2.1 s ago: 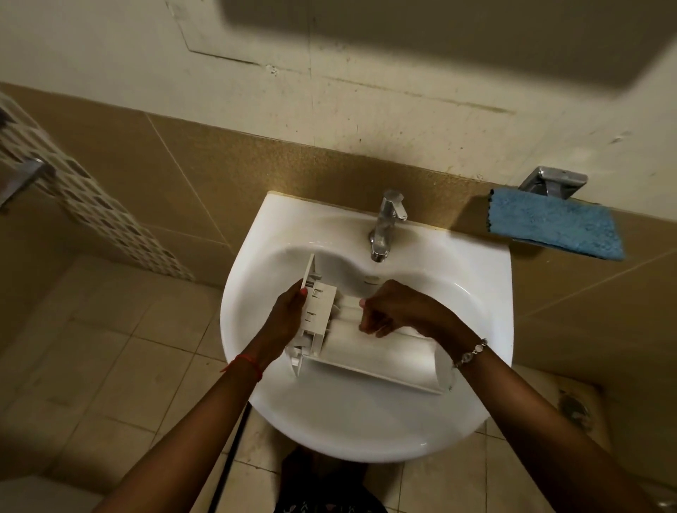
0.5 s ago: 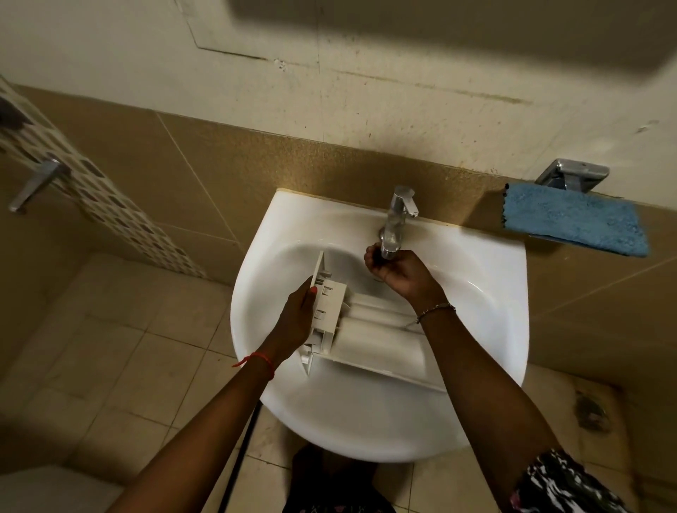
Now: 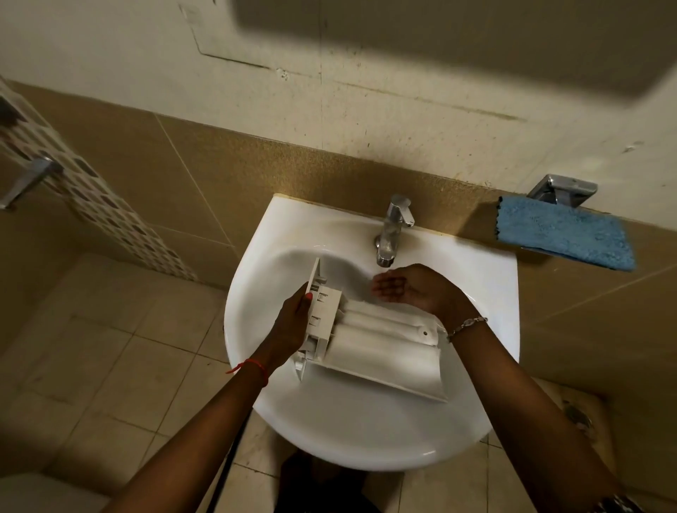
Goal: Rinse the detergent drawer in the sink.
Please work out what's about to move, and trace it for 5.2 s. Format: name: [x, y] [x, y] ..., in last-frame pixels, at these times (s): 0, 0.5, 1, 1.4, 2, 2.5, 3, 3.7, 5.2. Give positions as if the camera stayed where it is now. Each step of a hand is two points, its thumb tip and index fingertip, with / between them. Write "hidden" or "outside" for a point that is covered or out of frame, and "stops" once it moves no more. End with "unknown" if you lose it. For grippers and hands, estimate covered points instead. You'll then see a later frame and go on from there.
white detergent drawer: [368, 338] [370, 340] [369, 340] [363, 340] [365, 341] [363, 342] [367, 342] [366, 342] [325, 322]
left hand: [309, 292]/[324, 287] [308, 293]/[324, 286] [306, 291]/[325, 290] [303, 287]/[326, 296] [304, 289]/[326, 299] [302, 285]/[327, 300] [304, 288]/[327, 299] [306, 287]/[326, 297] [285, 257]/[271, 271]
right hand: [385, 276]/[374, 282] [389, 289]/[381, 299] [378, 257]/[368, 256] [348, 277]/[350, 275] [382, 264]/[371, 261] [350, 278]/[333, 287] [362, 267]/[345, 266] [357, 277]/[339, 277] [353, 294]/[338, 281]

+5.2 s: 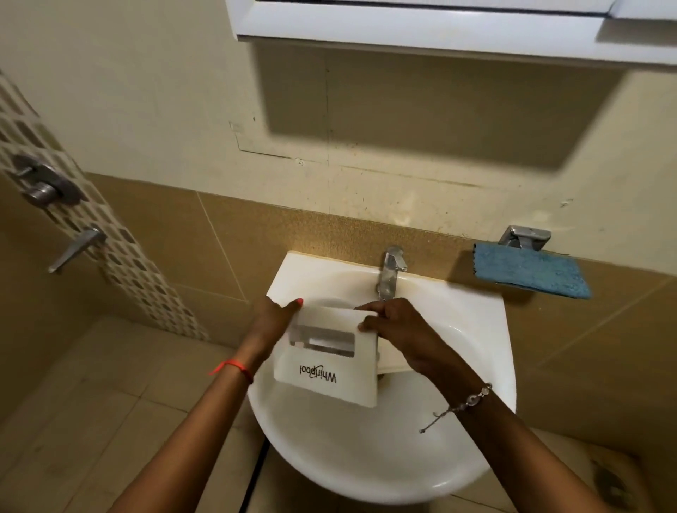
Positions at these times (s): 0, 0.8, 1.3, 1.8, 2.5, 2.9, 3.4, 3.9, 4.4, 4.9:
white detergent drawer: [336, 352] [323, 307] [323, 307] [321, 307] [325, 309] [325, 304] [325, 314] [330, 320] [337, 326] [327, 329]
left hand: [301, 299]/[289, 311] [271, 285]/[281, 296] [266, 288]/[277, 297] [262, 289]/[275, 298] [270, 279]/[283, 292] [266, 284]/[279, 296] [267, 294]/[280, 303] [271, 298]/[286, 305] [281, 296]/[295, 304] [268, 302]/[284, 310]
right hand: [359, 326]/[346, 314] [397, 318]/[385, 322] [370, 311]/[363, 305] [397, 313]/[403, 305] [303, 252]/[287, 267] [421, 287]/[414, 285] [376, 317]/[373, 312] [392, 256]/[388, 252] [399, 251]/[381, 260] unknown

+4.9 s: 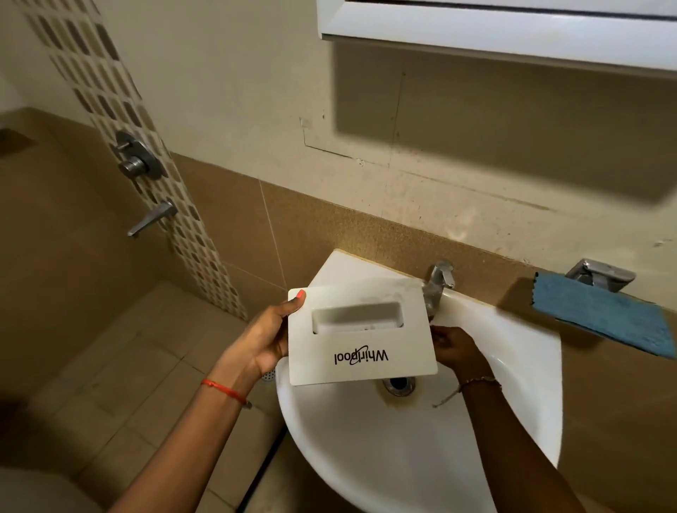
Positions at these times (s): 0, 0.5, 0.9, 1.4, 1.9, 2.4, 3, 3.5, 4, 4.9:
white detergent drawer: [362, 332] [355, 332] [355, 328] [359, 326] [359, 325] [354, 321] [354, 323] [365, 310] [351, 306] [357, 314]
left hand: [309, 295]/[322, 305] [301, 298]/[314, 304] [302, 295]/[314, 301] [308, 292]/[319, 300] [304, 294]/[316, 301] [298, 296]/[309, 303] [311, 284]/[323, 293] [313, 281]/[323, 289] [298, 282]/[309, 290] [308, 282]/[318, 293]

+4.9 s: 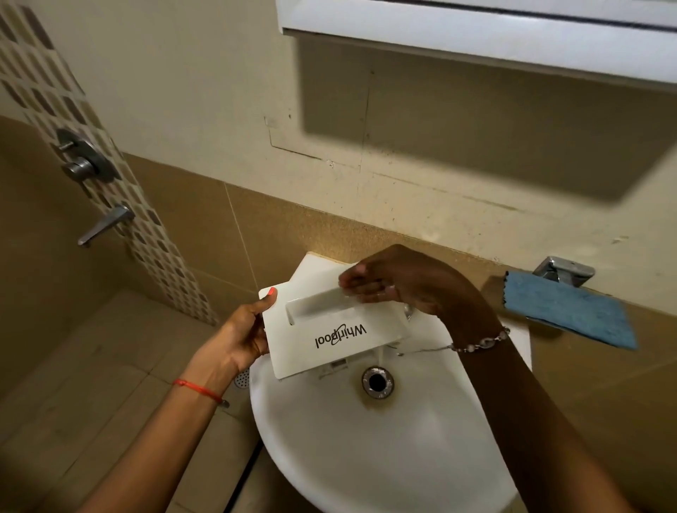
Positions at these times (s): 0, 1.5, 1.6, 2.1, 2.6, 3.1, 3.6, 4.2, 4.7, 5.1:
white detergent drawer: [333, 323] [348, 327] [351, 328] [388, 294] [390, 320] [399, 307] [384, 347] [395, 345] [367, 382] [260, 462]
left hand: [280, 292]/[292, 303] [304, 286]/[310, 292] [307, 296]/[311, 293] [335, 234]/[341, 231] [350, 255]/[351, 251] [350, 233]/[351, 231] [354, 288]/[355, 283] [352, 303]/[339, 277] [319, 379]/[310, 305] [128, 443]/[142, 396]
right hand: [358, 270]/[345, 281] [401, 307]/[404, 304] [403, 314]/[409, 307] [476, 280]/[483, 272] [475, 314]/[483, 309] [497, 293]/[501, 289] [457, 348]/[462, 348] [458, 329]/[461, 316] [379, 287]/[381, 285] [195, 319]/[197, 334]

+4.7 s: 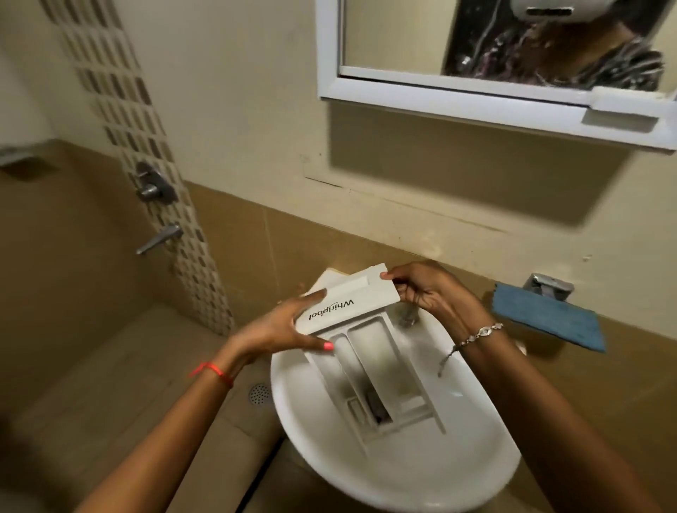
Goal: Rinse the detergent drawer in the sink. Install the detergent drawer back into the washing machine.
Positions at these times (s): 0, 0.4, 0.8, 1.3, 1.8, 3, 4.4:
white detergent drawer: [368, 354] [291, 390] [77, 499] outside hidden outside outside
left hand: [330, 344]/[327, 292] [190, 371]/[200, 342] outside unknown
right hand: [382, 281]/[383, 278] [244, 288]/[246, 297] [82, 444]/[94, 443] outside unknown

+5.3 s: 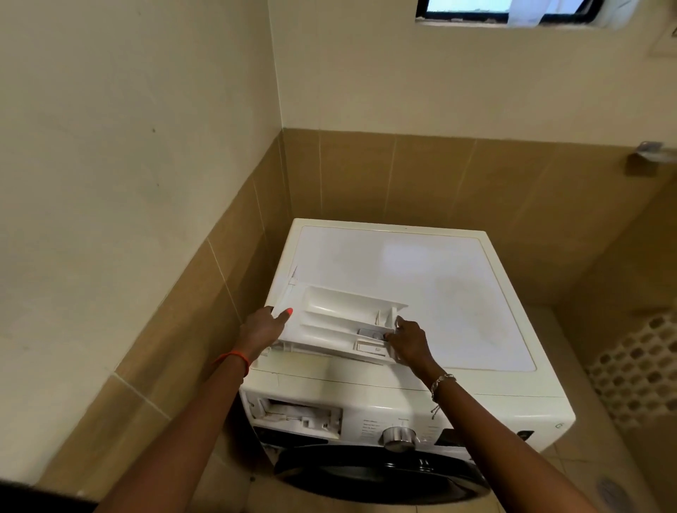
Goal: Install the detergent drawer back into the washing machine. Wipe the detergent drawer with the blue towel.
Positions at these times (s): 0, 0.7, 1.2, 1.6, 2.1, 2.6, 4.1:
left hand: [291, 309]/[273, 314] [339, 317]/[327, 286] [441, 357]/[427, 313] outside outside unknown
right hand: [385, 336]/[392, 341] [373, 333]/[388, 309] [473, 375]/[495, 351] outside unknown

